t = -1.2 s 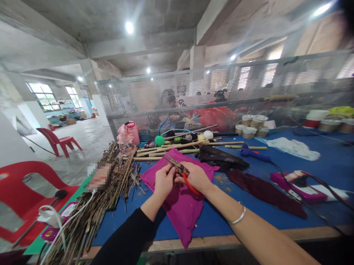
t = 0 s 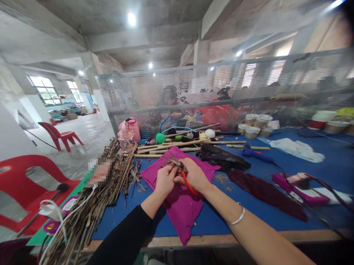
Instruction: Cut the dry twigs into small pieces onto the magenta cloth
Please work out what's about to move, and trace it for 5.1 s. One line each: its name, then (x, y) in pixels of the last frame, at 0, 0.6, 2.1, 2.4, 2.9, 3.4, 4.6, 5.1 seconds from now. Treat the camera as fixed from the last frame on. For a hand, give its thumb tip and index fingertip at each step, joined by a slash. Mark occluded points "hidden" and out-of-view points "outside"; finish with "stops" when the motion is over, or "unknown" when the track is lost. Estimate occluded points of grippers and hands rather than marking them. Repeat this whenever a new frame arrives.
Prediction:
left hand: (178, 167)/(182, 168) (176, 166)/(180, 166) (175, 166)/(179, 168) (176, 166)/(180, 169) (176, 165)/(179, 167) (177, 165)/(176, 163) (175, 164)/(177, 165) (177, 166)/(180, 164)

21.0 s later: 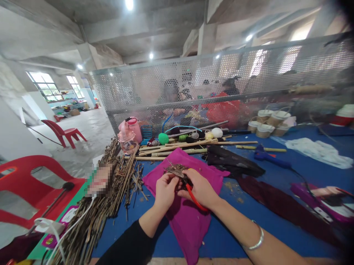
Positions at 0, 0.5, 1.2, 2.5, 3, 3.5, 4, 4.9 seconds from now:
left hand: (180, 176)/(180, 177) (178, 176)/(179, 176) (179, 177)/(183, 181) (175, 174)/(179, 179) (179, 177)/(184, 175) (179, 177)/(183, 184) (179, 177)/(182, 179) (177, 176)/(182, 175)

